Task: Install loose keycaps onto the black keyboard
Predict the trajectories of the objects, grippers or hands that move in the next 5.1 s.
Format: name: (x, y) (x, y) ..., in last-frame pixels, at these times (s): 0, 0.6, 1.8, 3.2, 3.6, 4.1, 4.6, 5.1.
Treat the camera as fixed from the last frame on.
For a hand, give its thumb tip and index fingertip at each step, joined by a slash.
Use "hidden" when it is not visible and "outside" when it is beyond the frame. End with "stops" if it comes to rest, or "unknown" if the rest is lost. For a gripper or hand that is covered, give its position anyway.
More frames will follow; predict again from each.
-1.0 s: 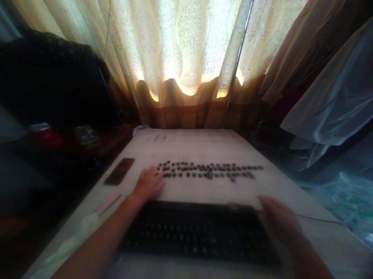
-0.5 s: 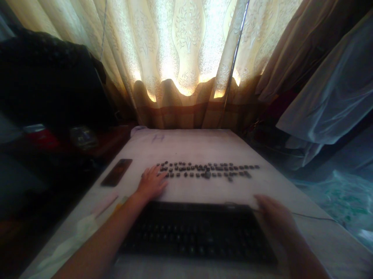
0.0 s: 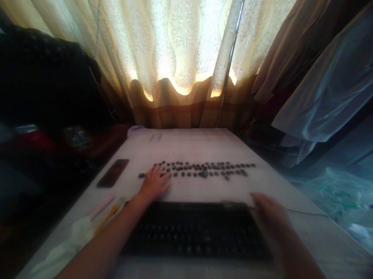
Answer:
left hand: (168, 184)/(169, 175) (176, 183)/(176, 174) (189, 183)/(191, 173) (112, 221)/(121, 212) (112, 225)/(123, 218) (118, 225)/(127, 218) (127, 227)/(136, 218) (135, 228)/(143, 220)

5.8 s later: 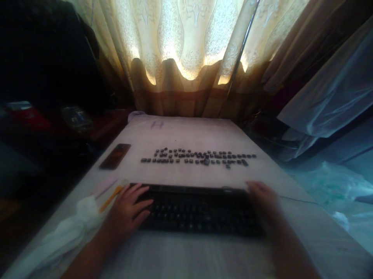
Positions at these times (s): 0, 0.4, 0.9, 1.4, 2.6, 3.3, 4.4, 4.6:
left hand: (146, 211)/(152, 202) (147, 210)/(152, 202) (153, 209)/(158, 202) (161, 211)/(165, 201) (178, 213)/(180, 205) (189, 215)/(191, 204) (192, 216)/(195, 203) (192, 216)/(195, 202)
right hand: (246, 183)/(245, 185) (247, 184)/(246, 186) (246, 183)/(245, 186) (247, 183)/(246, 186) (248, 182)/(245, 186) (246, 180)/(245, 185) (267, 177)/(261, 183) (280, 182)/(273, 184)

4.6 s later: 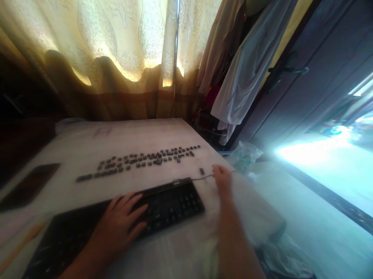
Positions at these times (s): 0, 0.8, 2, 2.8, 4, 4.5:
wire keycap puller with dark handle: (202, 171) (202, 172) (155, 181) (161, 176) (143, 191) (144, 193)
left hand: (144, 223)/(147, 207) (144, 223)/(147, 207) (64, 237)/(76, 224) (58, 234)/(72, 224) (56, 229)/(69, 223) (56, 228)/(68, 224)
right hand: (213, 165)/(210, 167) (201, 176)/(199, 178) (151, 183)/(156, 181) (159, 178)/(163, 179) (141, 202)/(141, 202) (144, 203)/(142, 202)

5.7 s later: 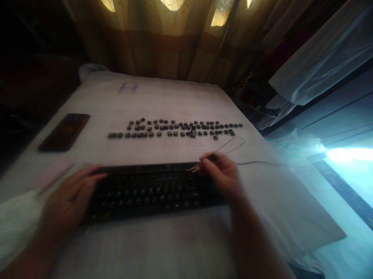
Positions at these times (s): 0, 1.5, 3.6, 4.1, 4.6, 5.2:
wire keycap puller with dark handle: (212, 157) (198, 169) (250, 146) (246, 148) (254, 153) (244, 166)
right hand: (203, 160)/(202, 160) (190, 177)/(188, 180) (244, 141)/(238, 145) (240, 142)/(236, 145) (243, 150)/(245, 155) (234, 166)/(234, 166)

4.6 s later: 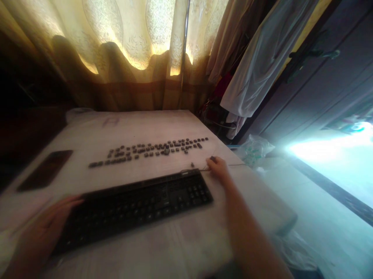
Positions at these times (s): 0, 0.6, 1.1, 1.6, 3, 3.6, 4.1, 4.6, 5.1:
wire keycap puller with dark handle: (213, 160) (201, 171) (200, 173) (196, 177) (198, 178) (198, 179) (205, 179) (181, 201) (179, 204)
right hand: (205, 159)/(209, 163) (192, 172)/(196, 172) (192, 177)/(194, 177) (190, 184)/(190, 185) (191, 186)/(189, 187) (190, 186)/(188, 186) (195, 181)/(194, 182) (168, 208)/(165, 212) (167, 212)/(165, 214)

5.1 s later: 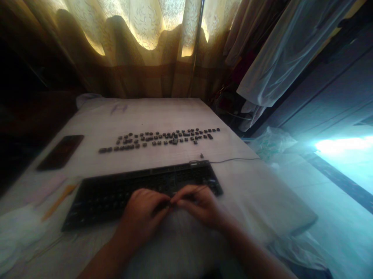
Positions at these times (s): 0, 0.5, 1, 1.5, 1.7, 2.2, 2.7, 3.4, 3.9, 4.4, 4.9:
wire keycap puller with dark handle: (189, 195) (243, 167) (247, 167) (238, 171) (231, 172) stops
small black keycap: hidden hidden hidden hidden hidden hidden (147, 195) (148, 198) (151, 199) (152, 206) (152, 211)
left hand: (171, 205)/(170, 203) (159, 193)/(162, 187) (161, 187)/(165, 183) (126, 183)/(130, 178) (121, 185)/(126, 180) (123, 192)/(129, 186) (146, 206)/(145, 196) (144, 204)/(150, 195) (145, 205)/(152, 195) (148, 209)/(151, 206) (153, 213)/(151, 212)
right hand: (176, 202)/(173, 204) (230, 164)/(230, 167) (236, 163)/(236, 165) (230, 170)/(228, 169) (179, 186)/(173, 184) (165, 185)/(162, 187) (144, 190)/(145, 193) (154, 202)/(143, 195) (153, 203)/(148, 199) (147, 214)/(149, 205) (149, 218)/(153, 212)

